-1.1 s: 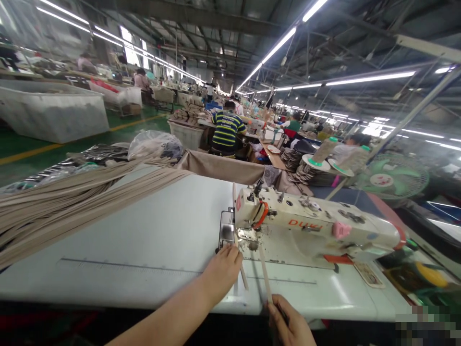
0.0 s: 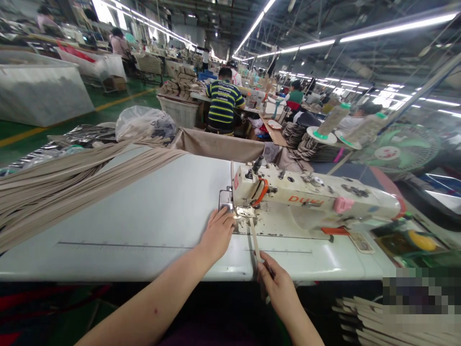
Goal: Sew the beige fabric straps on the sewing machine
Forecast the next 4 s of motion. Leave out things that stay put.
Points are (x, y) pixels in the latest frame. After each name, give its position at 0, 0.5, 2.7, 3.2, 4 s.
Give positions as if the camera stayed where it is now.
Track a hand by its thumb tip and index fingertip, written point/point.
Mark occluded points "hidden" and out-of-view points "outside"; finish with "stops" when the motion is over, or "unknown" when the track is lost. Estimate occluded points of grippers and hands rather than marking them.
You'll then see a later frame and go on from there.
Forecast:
beige fabric strap: (232, 183) (233, 180) (226, 184) (204, 180) (185, 190)
beige fabric strap: (256, 248) (255, 245) (238, 229) (226, 238) hidden
small metal thread snips: hidden hidden (246, 244) (224, 235) (208, 223)
left hand: (231, 226)/(236, 225) (229, 222)/(234, 216) (229, 189)/(229, 190) (214, 199)/(209, 201) (193, 225)/(189, 223)
right hand: (258, 260)/(255, 251) (257, 258)/(252, 250) (243, 245)/(241, 231) (226, 234)/(221, 238) (209, 217)/(203, 227)

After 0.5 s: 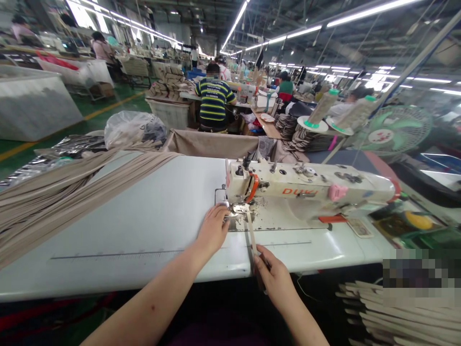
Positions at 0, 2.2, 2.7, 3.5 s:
beige fabric strap: (227, 178) (220, 183) (196, 180) (176, 192)
beige fabric strap: (253, 240) (235, 227) (222, 237) hidden
small metal thread snips: hidden (244, 240) (221, 234) (202, 224)
left hand: (226, 220)/(230, 214) (224, 187)/(224, 188) (208, 199)/(204, 201) (187, 228)/(184, 225)
right hand: (255, 254)/(250, 246) (241, 242)/(238, 228) (222, 232)/(218, 237) (203, 218)/(199, 228)

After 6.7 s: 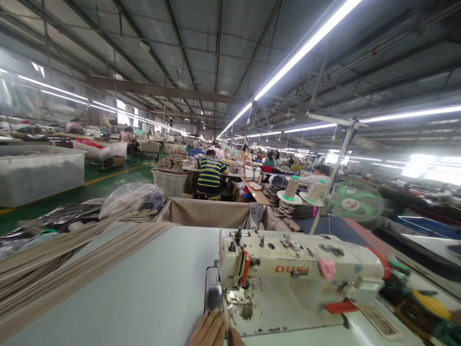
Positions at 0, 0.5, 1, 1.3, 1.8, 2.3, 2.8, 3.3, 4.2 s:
beige fabric strap: (225, 309) (226, 313) (226, 316) (225, 318) (222, 296) (220, 291) (219, 285) (212, 255) (197, 254)
left hand: (221, 337)/(227, 322) (214, 342)/(227, 318) outside/(228, 318) outside/(226, 316) (224, 332)/(225, 303) (222, 327)/(226, 302) (217, 314)/(224, 301) (221, 281)/(227, 274) (215, 298)/(217, 301)

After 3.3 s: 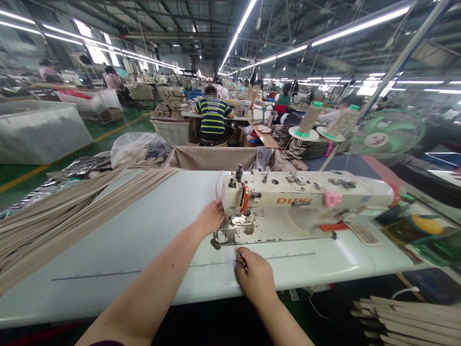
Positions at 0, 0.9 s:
beige fabric strap: (218, 192) (204, 191)
left hand: (228, 211)/(234, 206) (224, 221)/(225, 223)

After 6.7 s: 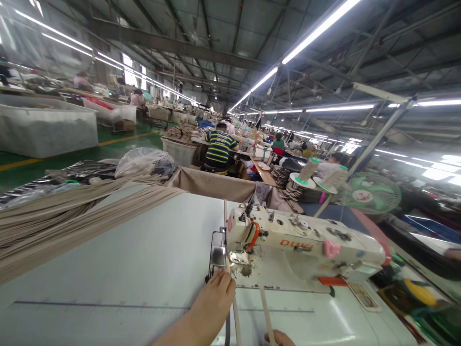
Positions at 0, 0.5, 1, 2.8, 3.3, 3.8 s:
beige fabric strap: (234, 300) (228, 270) (226, 252) hidden hidden (220, 230)
beige fabric strap: hidden hidden (268, 321) (230, 288) (229, 284) (229, 281)

